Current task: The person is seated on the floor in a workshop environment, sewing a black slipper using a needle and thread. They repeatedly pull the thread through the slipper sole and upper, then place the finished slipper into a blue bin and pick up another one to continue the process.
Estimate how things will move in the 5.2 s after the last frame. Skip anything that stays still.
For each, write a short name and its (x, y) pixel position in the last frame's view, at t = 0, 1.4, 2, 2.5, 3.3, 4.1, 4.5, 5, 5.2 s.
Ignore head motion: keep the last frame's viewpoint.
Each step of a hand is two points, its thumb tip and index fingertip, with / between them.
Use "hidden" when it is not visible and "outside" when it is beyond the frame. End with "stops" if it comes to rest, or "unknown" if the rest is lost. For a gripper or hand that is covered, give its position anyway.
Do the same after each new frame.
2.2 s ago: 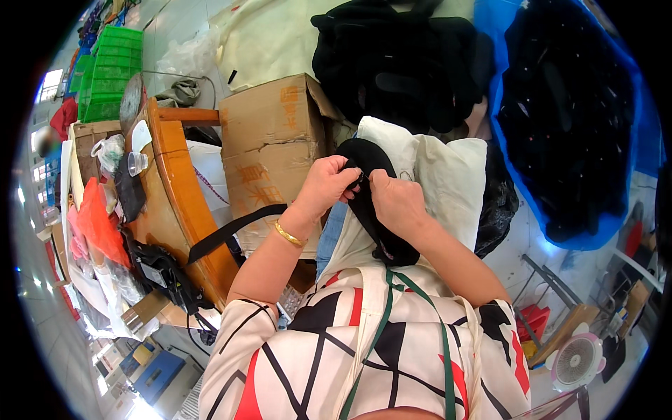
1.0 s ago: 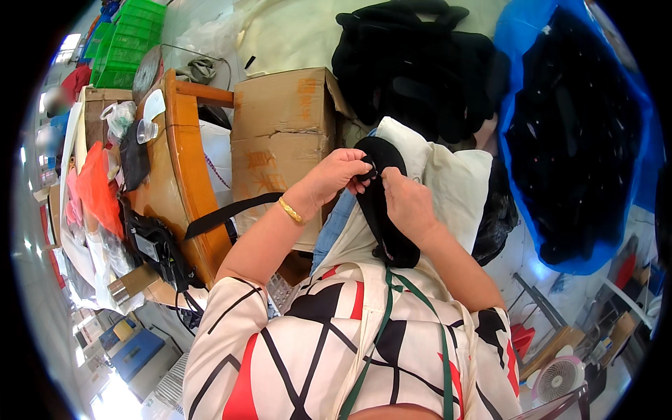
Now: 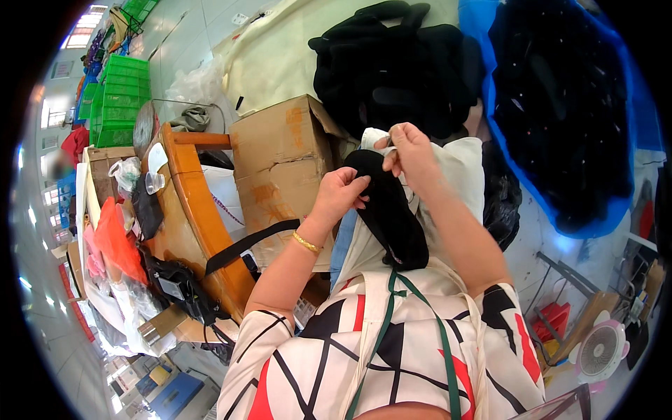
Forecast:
black slipper: (388, 208) (388, 210) (387, 221) (405, 242) (400, 254) (401, 251) (396, 250) (401, 249) (401, 249)
needle with black thread: (385, 146) (408, 134) (395, 161) (445, 218) (478, 230) (438, 242) (418, 225) (503, 226) (526, 236)
left hand: (369, 177)/(361, 186) (368, 193)/(364, 169) (377, 176)/(380, 165) (414, 204)/(431, 195) (419, 229)/(427, 218) (415, 225)/(410, 230) (412, 220)/(409, 223) (407, 223)/(404, 227) (407, 222)/(403, 221)
right hand: (392, 131)/(388, 140) (400, 148)/(405, 150) (392, 165)/(390, 180) (454, 220)/(447, 233) (466, 241)/(466, 242) (451, 248)/(450, 245) (425, 229)/(426, 227) (510, 224)/(506, 225) (531, 233)/(528, 235)

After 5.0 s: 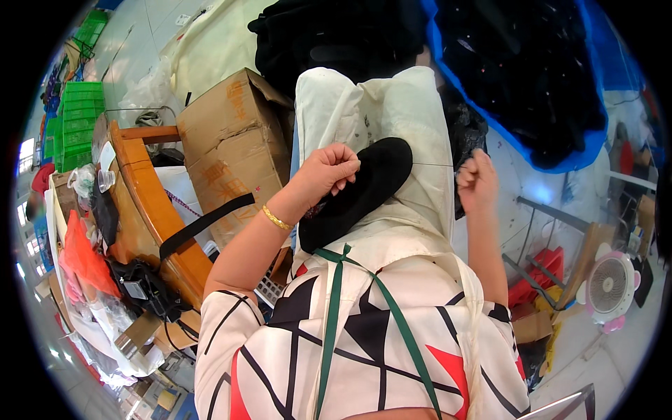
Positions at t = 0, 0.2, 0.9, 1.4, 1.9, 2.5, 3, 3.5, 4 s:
needle with black thread: (470, 155) (500, 167) (559, 215) (424, 176) (410, 172) (385, 164) (485, 145) (525, 164) (580, 134)
left hand: (357, 163)/(355, 168) (357, 162)/(354, 163) (375, 161)/(367, 153) (372, 158)/(364, 163) (373, 161)/(370, 168) (367, 161)/(364, 165) (374, 172)/(369, 171) (375, 167)/(369, 168) (378, 162)/(374, 162)
right hand: (479, 152)/(474, 154) (505, 162)/(502, 164) (559, 207)/(556, 210) (416, 179)/(420, 173) (404, 183)/(403, 178) (388, 169)/(387, 167) (490, 142)/(484, 142) (526, 161)/(523, 166) (597, 145)/(590, 137)

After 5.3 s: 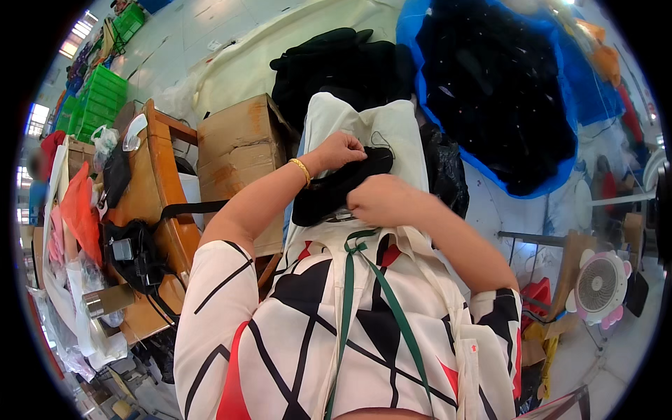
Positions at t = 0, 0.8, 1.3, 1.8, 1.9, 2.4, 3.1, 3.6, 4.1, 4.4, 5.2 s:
black slipper: (338, 187) (345, 193) (348, 194) (350, 188) (350, 189) (358, 179) (358, 184) (362, 174) (345, 178) (340, 176) (337, 126)
needle with black thread: (382, 145) (382, 145) (382, 145) (382, 145) (382, 145) (391, 153) (390, 162) (500, 177) (399, 166) (395, 146) (374, 131)
thread snips on green ribbon: (342, 215) (383, 187) (381, 185) (407, 215) (406, 223) stops
left hand: (364, 156)/(361, 158) (367, 162)/(365, 165) (368, 165)/(366, 168) (366, 160)/(366, 158) (367, 174)/(368, 171) (364, 187)/(364, 182) (363, 185)/(361, 183) (361, 188)/(360, 177) (350, 200)/(350, 194) (362, 201)/(351, 195) (358, 159)/(348, 128)
right hand: (362, 215)/(362, 214) (376, 177)/(388, 179) (375, 176)/(387, 178) (396, 196)/(404, 190) (397, 184)/(402, 177) (391, 176)/(395, 170) (397, 184)/(395, 179) (513, 186)/(514, 186) (401, 184)/(402, 181) (383, 175)/(392, 169) (378, 141)/(369, 144)

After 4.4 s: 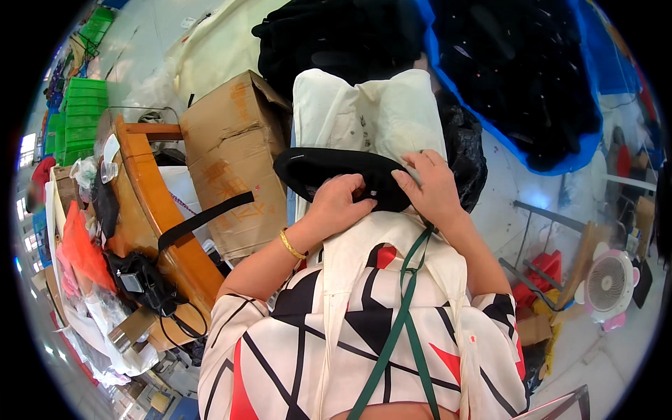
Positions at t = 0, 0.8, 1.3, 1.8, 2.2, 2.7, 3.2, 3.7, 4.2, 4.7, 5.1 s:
black slipper: (344, 176) (335, 116) (336, 125) (343, 125) outside hidden hidden hidden hidden hidden hidden
needle with black thread: (414, 155) (387, 128) (367, 146) (463, 57) (532, 5) (438, 90) (430, 97) (397, 62) (402, 105) (416, 115) (422, 116)
black slipper with grey sole: hidden hidden hidden hidden hidden (341, 61) (341, 61) (341, 61) (341, 61) (326, 66) (300, 78)
left hand: (372, 203)/(359, 195) (365, 158)/(350, 116) (356, 179)/(357, 167) (375, 188)/(376, 170) (359, 175)/(365, 165) (322, 137)/(323, 131) (326, 73)/(327, 76) (382, 50)/(388, 53) (412, 125)/(415, 125) (415, 148)/(418, 151) (418, 144)/(421, 145)
right hand: (396, 175)/(406, 165) (388, 128)/(377, 128) (357, 144)/(352, 149) (367, 152)/(360, 154) (553, 5)/outside (442, 87)/(437, 88) (431, 95)/(428, 91) (390, 60)/(392, 43) (390, 45)/(387, 39) (356, 73)/(349, 64) (320, 95)/(317, 96)

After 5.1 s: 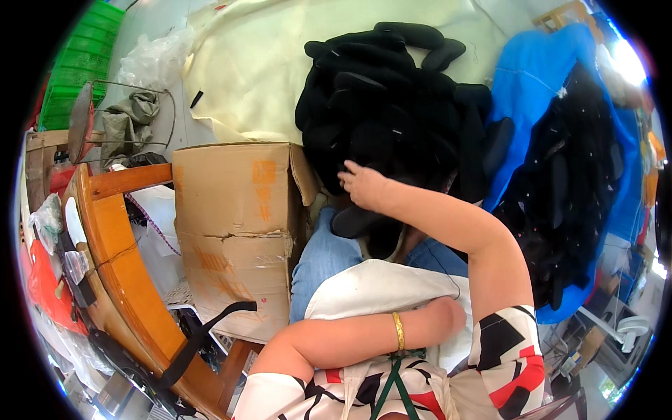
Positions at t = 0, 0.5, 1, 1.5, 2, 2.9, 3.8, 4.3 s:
bunch of black slippers: (368, 152) (375, 163) (352, 159) (286, 174) (240, 288) (253, 293) stops
left hand: (442, 325)/(444, 322) (444, 316)/(446, 312) (460, 305)/(467, 301) (472, 304)/(478, 302) (461, 311)/(466, 308) (448, 318)/(452, 317) (442, 332)/(446, 332) (459, 320)/(462, 319)
right hand: (361, 201)/(355, 194) (401, 212)/(390, 201) (367, 188)/(360, 177) (307, 205)/(306, 169) (239, 302)/(226, 263) (379, 234)/(382, 228) (367, 217)/(363, 209) (386, 222)/(387, 218)

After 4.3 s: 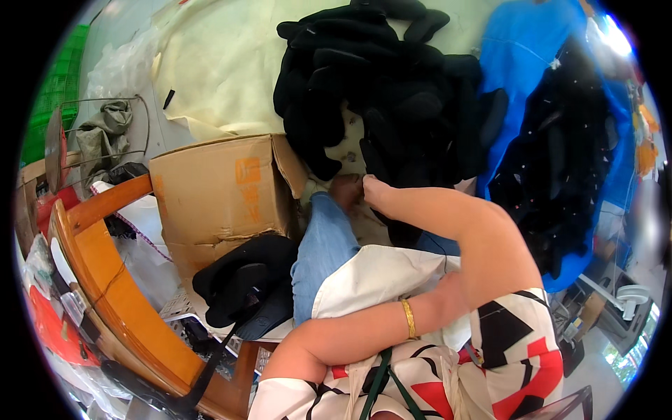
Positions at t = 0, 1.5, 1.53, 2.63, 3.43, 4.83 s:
bunch of black slippers: (394, 157) (205, 239) (211, 231) stops
bunch of black slippers: hidden hidden hidden (341, 178) (349, 186) (198, 281)
left hand: (462, 300)/(465, 298) (440, 295)/(447, 289) (441, 294)/(447, 289) (445, 304)/(449, 298) (440, 308)/(442, 302) (437, 309)/(441, 300)
right hand: (380, 203)/(381, 198) (238, 242)/(238, 226) (252, 225)/(252, 213) (345, 201)/(362, 187) (359, 197)/(368, 176) (403, 157)/(396, 146)

